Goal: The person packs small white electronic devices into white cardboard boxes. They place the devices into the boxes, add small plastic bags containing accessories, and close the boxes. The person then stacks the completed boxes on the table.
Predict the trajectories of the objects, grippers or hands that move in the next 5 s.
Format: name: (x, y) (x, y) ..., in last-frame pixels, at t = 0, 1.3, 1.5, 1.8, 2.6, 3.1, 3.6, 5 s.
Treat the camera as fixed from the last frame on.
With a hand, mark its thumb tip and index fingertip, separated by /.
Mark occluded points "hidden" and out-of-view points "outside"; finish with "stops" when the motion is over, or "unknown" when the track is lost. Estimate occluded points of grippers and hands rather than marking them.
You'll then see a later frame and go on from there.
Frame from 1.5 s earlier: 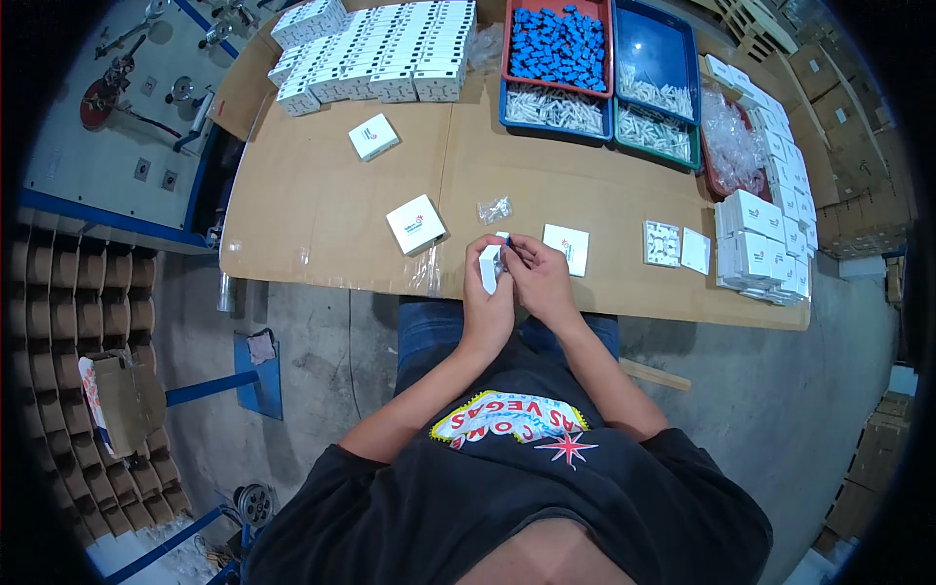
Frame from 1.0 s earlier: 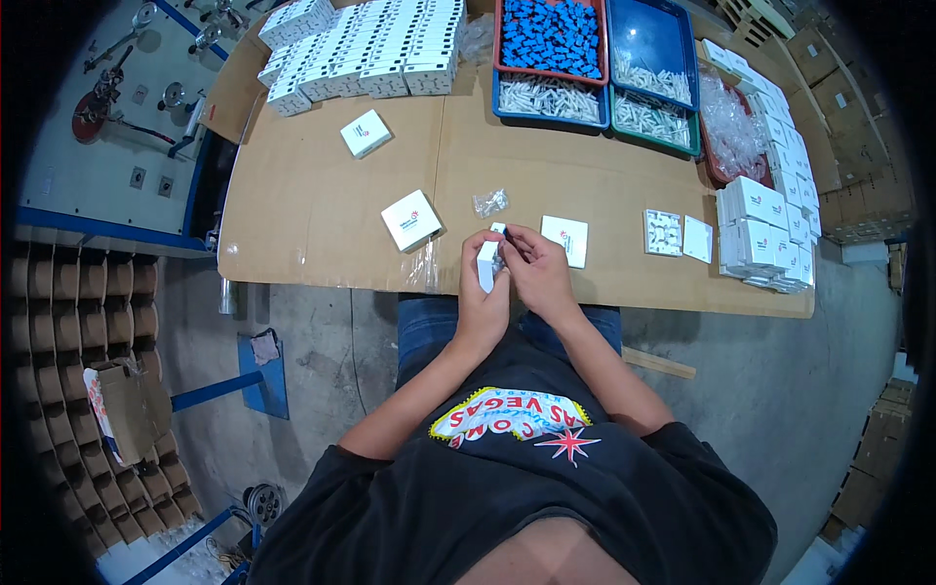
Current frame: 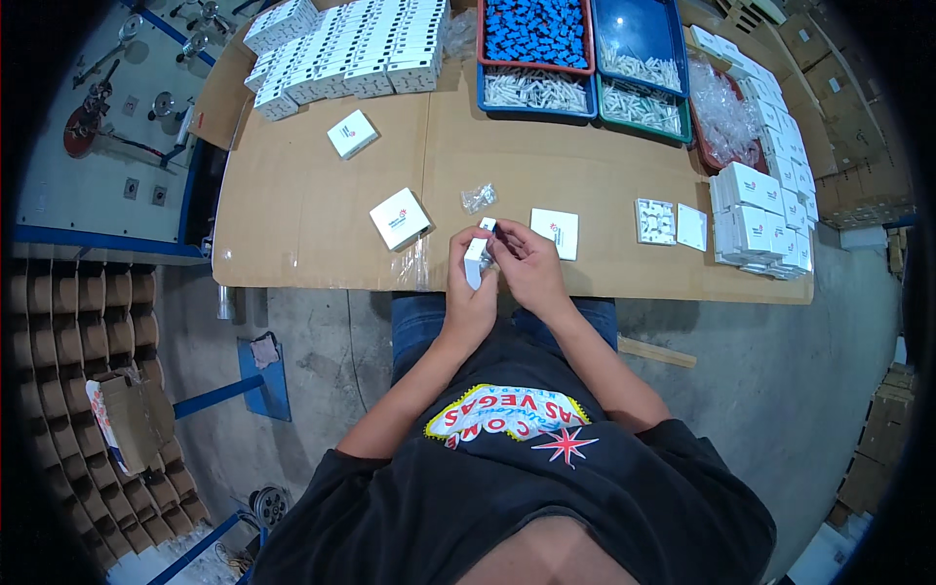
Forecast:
white square device base: (477, 257) (455, 251) (458, 253) (467, 260) (463, 261) (464, 261) (471, 269) (407, 246)
small blue plastic part: (497, 231) (469, 226) (476, 229) (486, 232) (479, 231) (477, 232) (484, 239) (504, 231)
left hand: (489, 270)/(487, 233) (422, 229)/(457, 212) (424, 229)/(465, 215) (434, 234)/(472, 222) (455, 247)/(464, 234) (452, 244)/(462, 233) (454, 246)/(473, 236) (392, 237)/(407, 221)
right hand: (490, 240)/(488, 224) (498, 226)/(501, 227) (504, 220)/(516, 235) (490, 233)/(497, 234) (471, 242)/(477, 226) (471, 242)/(476, 226) (472, 249)/(482, 235) (497, 234)/(497, 226)

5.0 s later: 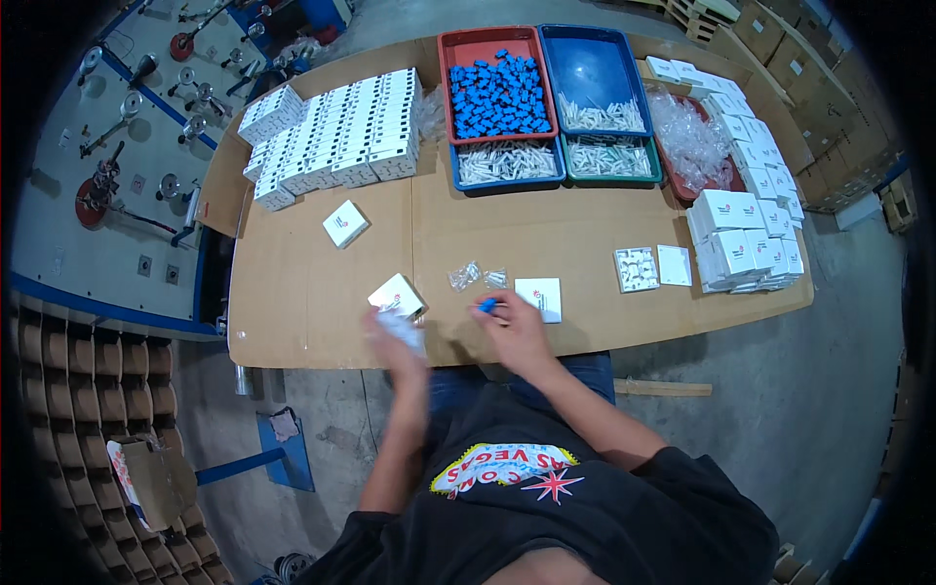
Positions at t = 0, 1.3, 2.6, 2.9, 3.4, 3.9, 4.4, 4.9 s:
white square device base: (399, 331) (437, 332) (432, 350) (447, 341) (561, 290) (528, 311) stops
white square lid with logo: (538, 298) (528, 299) (469, 340) (492, 325) (594, 271) stops
white square lid with logo: (395, 294) (395, 294) (395, 294) (395, 294) (399, 299) (468, 322) (466, 331) (462, 342)
left hand: (388, 321)/(400, 305) (419, 318)/(459, 310) (438, 310)/(482, 311) (454, 315)/(490, 324) (413, 316)/(379, 284) (477, 345)/(444, 298) (431, 312)/(468, 308) (436, 314)/(480, 312)
right hand: (480, 309)/(480, 301) (520, 300)/(530, 262) (474, 365)/(467, 317) (497, 344)/(499, 303) (586, 279)/(602, 251) (480, 328)/(492, 286) (474, 359)/(457, 305) (454, 366)/(450, 316)

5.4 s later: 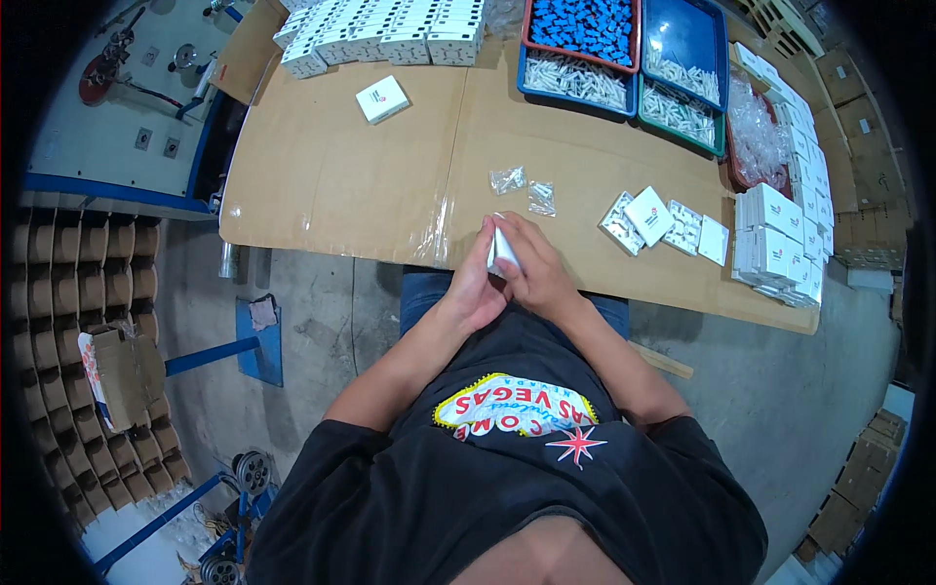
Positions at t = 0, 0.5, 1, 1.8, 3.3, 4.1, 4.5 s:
white square lid with logo: (503, 252) (589, 208) (598, 208) stops
white square device base: (491, 254) (500, 240) (502, 244) (502, 241) (501, 266) (504, 305) (509, 299)
small blue plastic part: hidden (517, 217) (523, 219) hidden (511, 237) (510, 277) (539, 292)
left hand: (480, 221)/(516, 227) (498, 228)/(514, 203) (509, 253)/(514, 215) (508, 257)/(516, 216) (486, 225)/(524, 238) (503, 254)/(532, 273) (491, 253)/(526, 272)
right hand: (496, 260)/(503, 217) (569, 205)/(590, 178) (514, 227)/(515, 222) (514, 226)/(512, 217) (509, 249)/(513, 227) (507, 289)/(513, 265) (533, 301)/(542, 279)

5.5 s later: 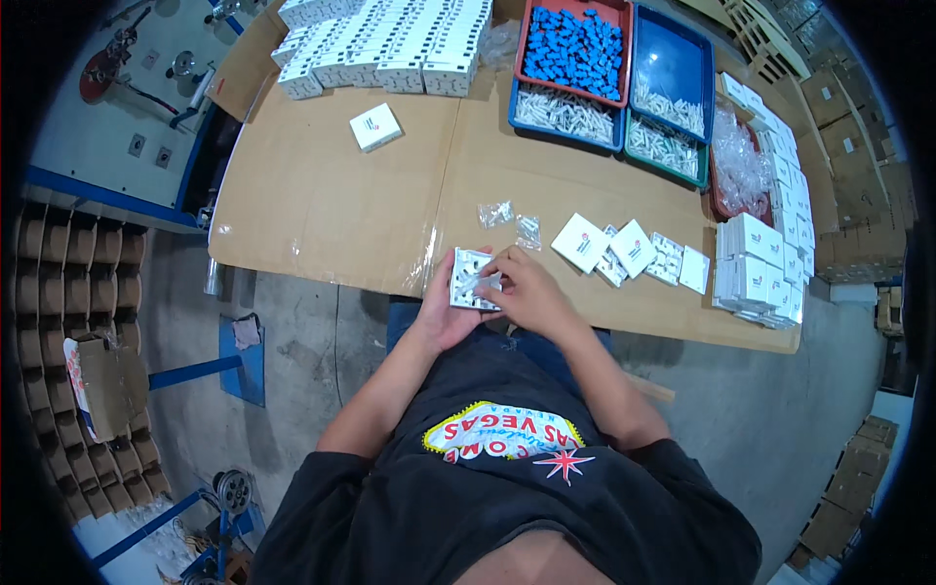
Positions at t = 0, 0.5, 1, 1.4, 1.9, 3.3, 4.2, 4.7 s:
white square device base: (474, 279) (458, 287) (517, 267) (589, 235) (571, 206) stops
white square lid with logo: (376, 127) (376, 127) (376, 127) (376, 127) (395, 136) (496, 288) (577, 254) (577, 254)
white square device base: hidden hidden hidden hidden hidden (468, 285) (490, 282) (411, 249)
small clear bag of screws: (487, 281) (521, 218) (520, 201) stops
left hand: (451, 251)/(494, 253) (436, 260)/(478, 261) (481, 246)/(499, 261) (410, 168)/(384, 146) (402, 157)/(373, 119) (460, 260)/(496, 260) (495, 299)/(500, 247) (427, 257)/(409, 223)
right hand: (488, 280)/(491, 271) (526, 236)/(533, 223) (516, 295)/(524, 244) (578, 256)/(598, 222) (558, 266)/(568, 244) (476, 304)/(482, 255) (498, 266)/(506, 254) (513, 269)/(513, 262)

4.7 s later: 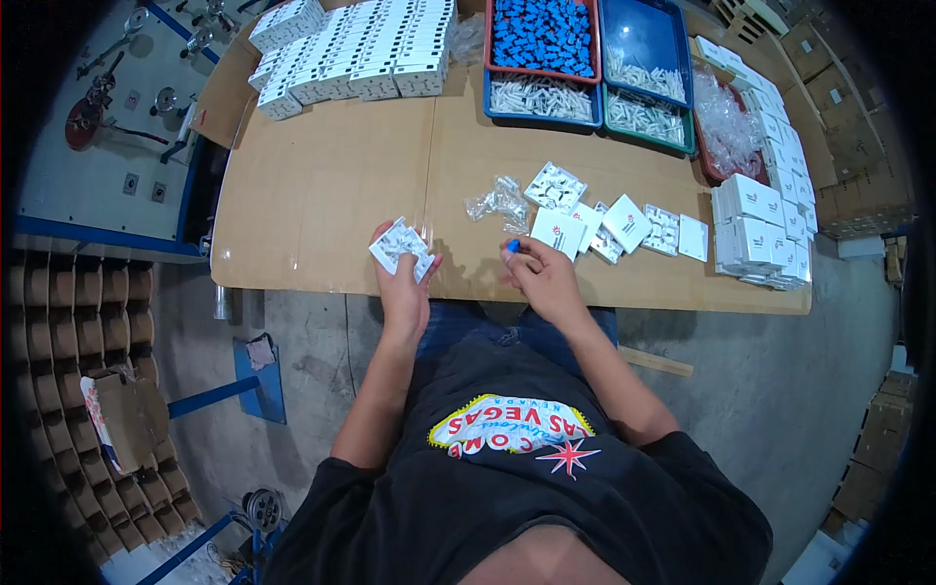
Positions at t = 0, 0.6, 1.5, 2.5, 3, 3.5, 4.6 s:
white square device base: (402, 250) (452, 269) (439, 264) (420, 232) stops
white square device base: (660, 230) (660, 230) (660, 230) (662, 238) (685, 234) (672, 234) (528, 235)
white square lid with logo: (693, 237) (693, 237) (693, 237) (697, 245) (695, 261) (658, 278) (615, 246)
small clear bag of screws: hidden hidden (505, 211) (470, 184) stops
left hand: (420, 256)/(399, 225) (450, 259)/(455, 238) (421, 253)/(436, 236) (415, 230)/(395, 203) (604, 269)/(605, 247) (683, 232)/(660, 199) (488, 205)/(533, 192)
right hand: (506, 258)/(506, 251) (495, 210)/(490, 199) (503, 219)/(499, 207) (654, 266)/(674, 227) (673, 253)/(689, 233) (661, 251)/(666, 229) (634, 232)/(588, 215)

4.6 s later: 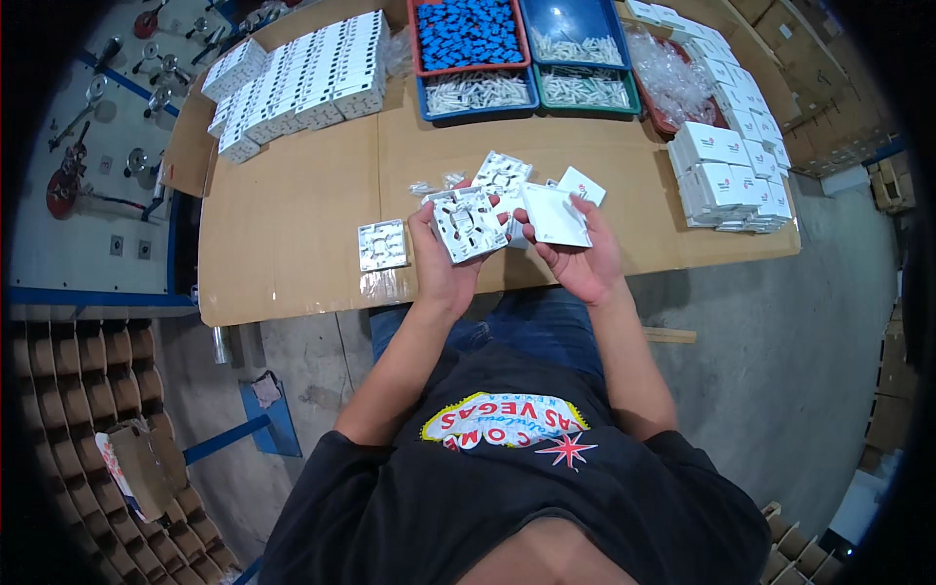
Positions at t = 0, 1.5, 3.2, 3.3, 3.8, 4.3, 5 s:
white square device base: (468, 222) (435, 224) (473, 206) (474, 203) (481, 192) (460, 228) hidden
white square lid with logo: (556, 215) (451, 223) (480, 234) (482, 231) (466, 208) (459, 239) (455, 246)
left hand: (428, 203)/(473, 182) (445, 196)/(492, 193) (494, 258)/(511, 203) (500, 245)/(501, 204) (487, 236)/(452, 187) (466, 261)/(470, 229) (473, 242)/(461, 207)
right hand: (581, 200)/(532, 193) (479, 278)/(477, 198) (523, 225)/(521, 200) (520, 213)/(520, 188) (506, 235)/(514, 200) (492, 265)/(492, 231) (488, 279)/(484, 209)

